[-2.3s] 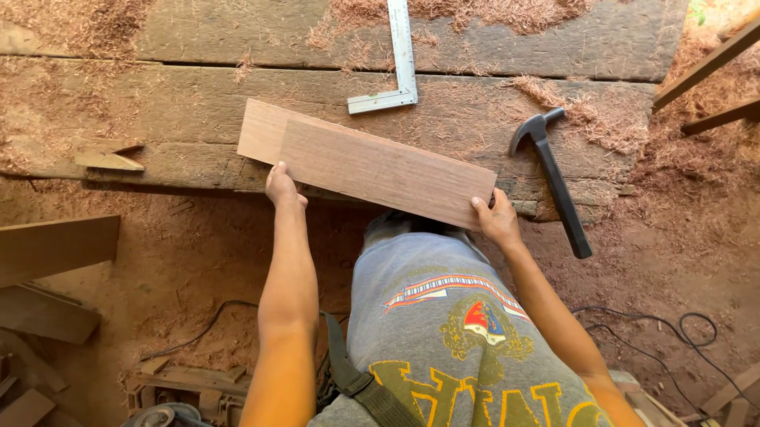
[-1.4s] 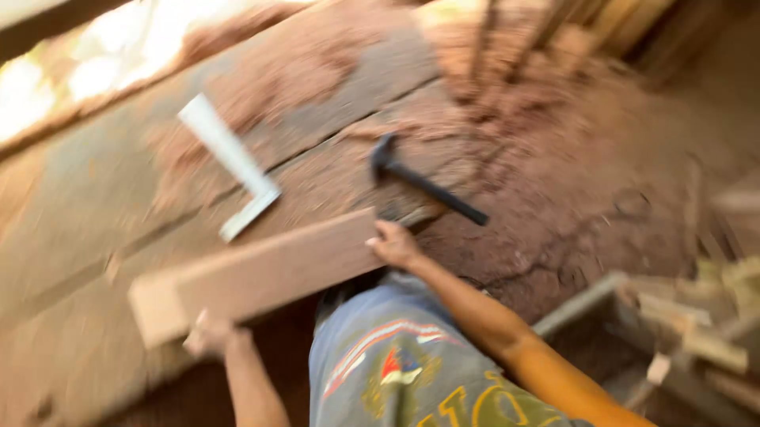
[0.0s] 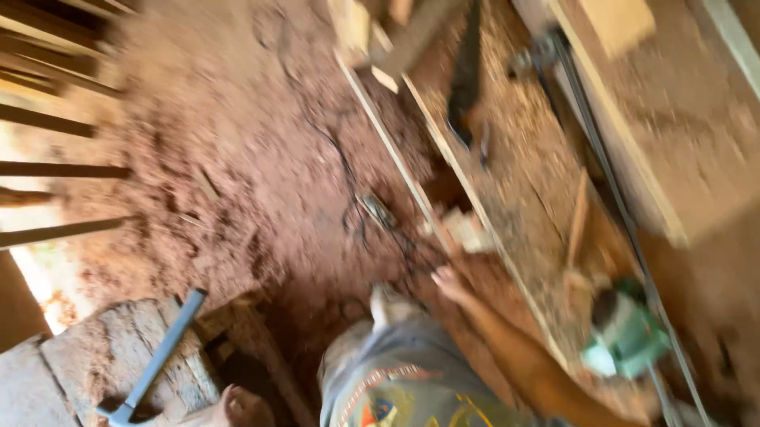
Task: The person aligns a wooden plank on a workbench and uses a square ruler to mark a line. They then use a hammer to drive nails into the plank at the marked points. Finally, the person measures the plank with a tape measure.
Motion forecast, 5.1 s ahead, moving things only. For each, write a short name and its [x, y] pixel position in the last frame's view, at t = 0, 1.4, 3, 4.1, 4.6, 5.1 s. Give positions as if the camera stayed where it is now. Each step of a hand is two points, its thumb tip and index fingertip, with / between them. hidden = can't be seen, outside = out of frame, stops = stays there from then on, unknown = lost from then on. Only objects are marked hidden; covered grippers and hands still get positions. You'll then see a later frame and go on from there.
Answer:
left hand: [258, 386]/[244, 382] [189, 137]/[191, 139] unknown
right hand: [431, 275]/[436, 278] [316, 149]/[324, 156] outside outside outside outside

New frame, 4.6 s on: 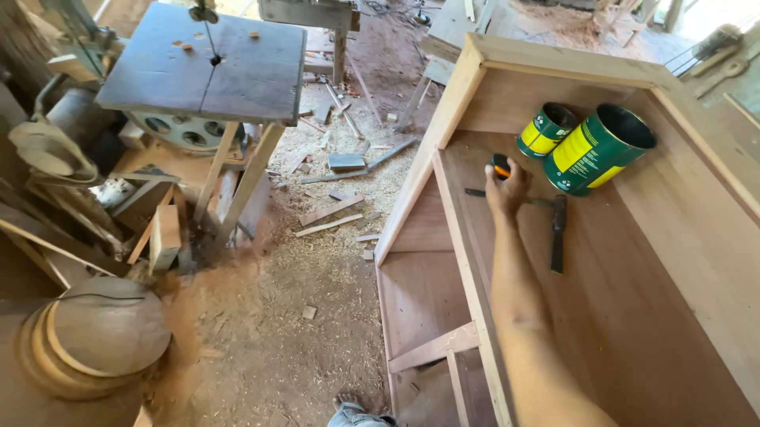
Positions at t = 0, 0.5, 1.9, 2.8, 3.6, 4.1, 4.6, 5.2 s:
tape measure with yellow blade: [501, 167] outside outside hidden hidden hidden hidden hidden
right hand: [485, 175]/[500, 163] outside unknown

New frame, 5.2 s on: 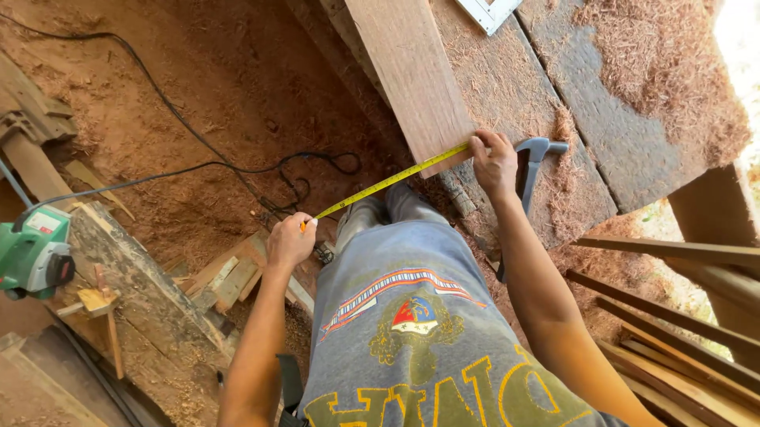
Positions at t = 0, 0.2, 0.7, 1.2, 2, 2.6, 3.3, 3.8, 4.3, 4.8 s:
tape measure with yellow blade: [299, 229] [303, 231] [378, 188] [401, 176] [403, 178] [397, 180] [391, 184] [355, 121] outside outside
left hand: [313, 220]/[309, 219] [317, 224]/[312, 223] [391, 183]/[391, 179] [415, 172]/[411, 172] [415, 174]/[409, 174] [410, 176]/[405, 176] [402, 177]/[400, 178] [364, 112]/[363, 116] outside outside
right hand: [473, 138]/[479, 132] [473, 134]/[475, 132] [472, 135]/[474, 134] [473, 135]/[475, 133] [472, 138]/[475, 134] [472, 136]/[474, 134] [522, 118]/[528, 117] [509, 135]/[531, 119] stops

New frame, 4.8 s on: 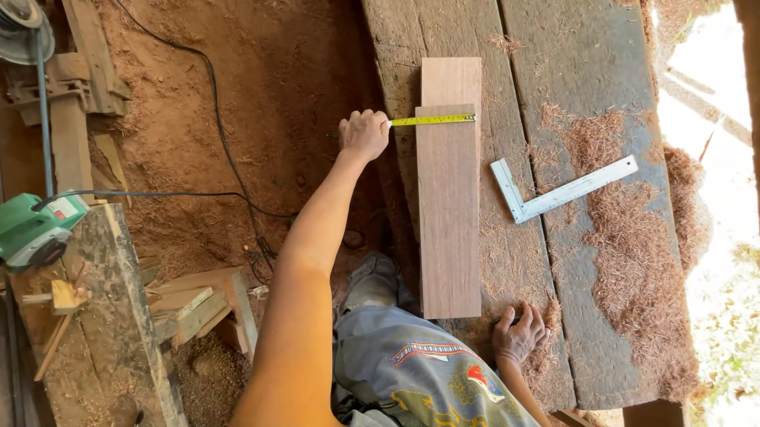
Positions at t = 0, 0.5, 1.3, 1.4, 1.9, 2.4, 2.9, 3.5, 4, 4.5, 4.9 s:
tape measure with yellow blade: [375, 126] [375, 127] [378, 151] [383, 179] [382, 301] [382, 301] [383, 302] [388, 258] [391, 133] [375, 120] [375, 120]
left hand: [385, 122]/[384, 129] [384, 123]/[383, 129] [391, 149]/[390, 151] [394, 174]/[393, 176] [395, 299]/[391, 298] [392, 301]/[391, 299] [392, 302]/[391, 302] [398, 257]/[396, 256] [400, 130]/[396, 131] [386, 117]/[384, 120] [383, 117]/[382, 123]

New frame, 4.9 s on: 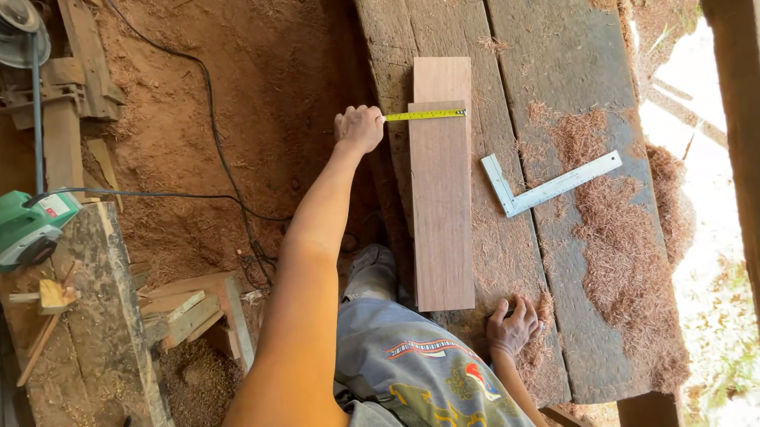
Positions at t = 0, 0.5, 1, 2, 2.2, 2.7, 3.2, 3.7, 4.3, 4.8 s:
shorter dark brown plank: [442, 205] [442, 205] [442, 205] [442, 205] [442, 205] [438, 201] [478, 201] [612, 287] [595, 305] [595, 305]
longer light pinkish plank: [442, 79] [442, 79] [442, 79] [442, 79] [442, 79] [442, 79] [442, 79] [442, 79] [442, 79] [450, 188]
tape measure with yellow blade: [370, 120] [370, 122] [365, 125] [371, 148] [382, 234] [377, 278] [343, 293] [351, 291] [360, 291] [359, 296]
black claw hammer: hidden hidden hidden [505, 349] [507, 348] [525, 335] stops
left hand: [378, 117]/[377, 123] [379, 119]/[378, 124] [378, 125]/[371, 126] [383, 141]/[381, 146] [387, 209]/[388, 219] [378, 257]/[382, 262] [336, 269]/[343, 271] [345, 269]/[350, 276] [356, 268]/[362, 275] [356, 272]/[362, 277]
right hand: [503, 300]/[518, 295] [503, 300]/[518, 295] [504, 300]/[518, 295] [489, 354]/[519, 355] [489, 362]/[511, 363] [447, 306]/[496, 280] [476, 300]/[478, 276] [551, 359]/[592, 352] [443, 315]/[493, 289] [423, 311]/[464, 272]

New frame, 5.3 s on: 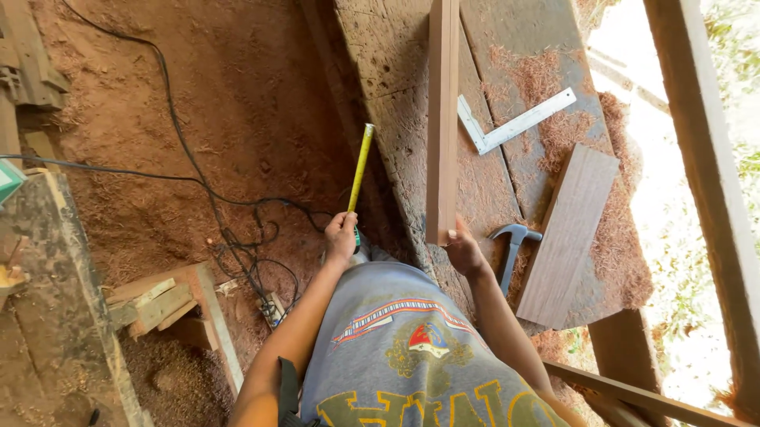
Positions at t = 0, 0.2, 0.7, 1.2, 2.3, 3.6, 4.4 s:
longer light pinkish plank: [443, 119] [435, 119] [426, 136] [425, 150] [428, 130] [382, 42] [440, 109]
tape measure with yellow blade: [354, 236] [353, 240] [349, 242] [353, 217] [373, 30] [257, 119] [355, 187]
left hand: [351, 213]/[357, 218] [352, 216]/[357, 220] [347, 217]/[352, 224] [363, 194]/[356, 184] [382, 32]/[382, 29] [282, 109]/[281, 126] [370, 189]/[372, 190]
right hand: [451, 233]/[439, 206] [437, 236]/[445, 202] [421, 256]/[459, 214] [423, 269]/[463, 225] [433, 236]/[439, 252] [308, 126]/[312, 139] [401, 244]/[390, 244]

